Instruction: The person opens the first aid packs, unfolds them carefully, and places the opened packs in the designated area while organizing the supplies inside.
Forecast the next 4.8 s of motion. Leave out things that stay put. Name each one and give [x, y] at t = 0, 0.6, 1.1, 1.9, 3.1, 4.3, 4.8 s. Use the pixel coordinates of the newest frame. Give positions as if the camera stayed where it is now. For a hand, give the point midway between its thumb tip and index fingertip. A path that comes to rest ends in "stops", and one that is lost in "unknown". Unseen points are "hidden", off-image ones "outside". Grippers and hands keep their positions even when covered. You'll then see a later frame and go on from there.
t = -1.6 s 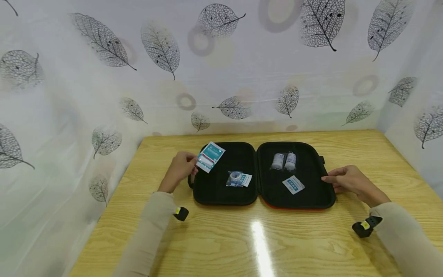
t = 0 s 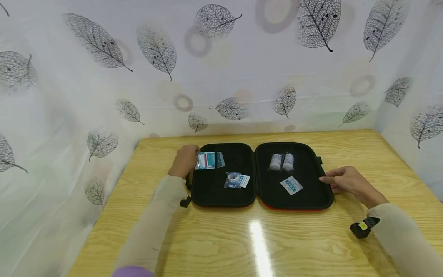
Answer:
large teal and white packet: [210, 160] [221, 159] [225, 159] stops
tape roll in clear wrapper: [233, 179] [233, 179] [233, 179] [233, 179] [234, 179] [237, 174] [222, 168]
left hand: [196, 156] [206, 153] [210, 152] [209, 157] [228, 175] [229, 176] [213, 173]

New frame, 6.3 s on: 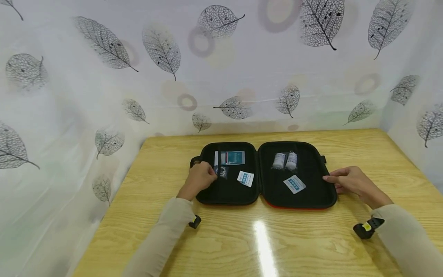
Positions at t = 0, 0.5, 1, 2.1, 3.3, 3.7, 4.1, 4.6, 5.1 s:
small white and blue wipe sachet: [245, 178] [245, 178] [245, 178] [245, 178] [246, 181] [235, 173] [209, 175] [205, 181] [215, 185]
left hand: [214, 178] [216, 177] [215, 173] [240, 172] [241, 173] [229, 166] [203, 169] [198, 177] [208, 180]

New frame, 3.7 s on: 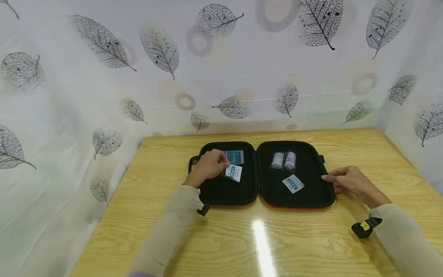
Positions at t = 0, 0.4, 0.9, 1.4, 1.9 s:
small white and blue wipe sachet: [234, 172] [208, 175] [204, 181] [214, 185] [223, 186]
left hand: [227, 165] [202, 169] [196, 177] [207, 180] [213, 181]

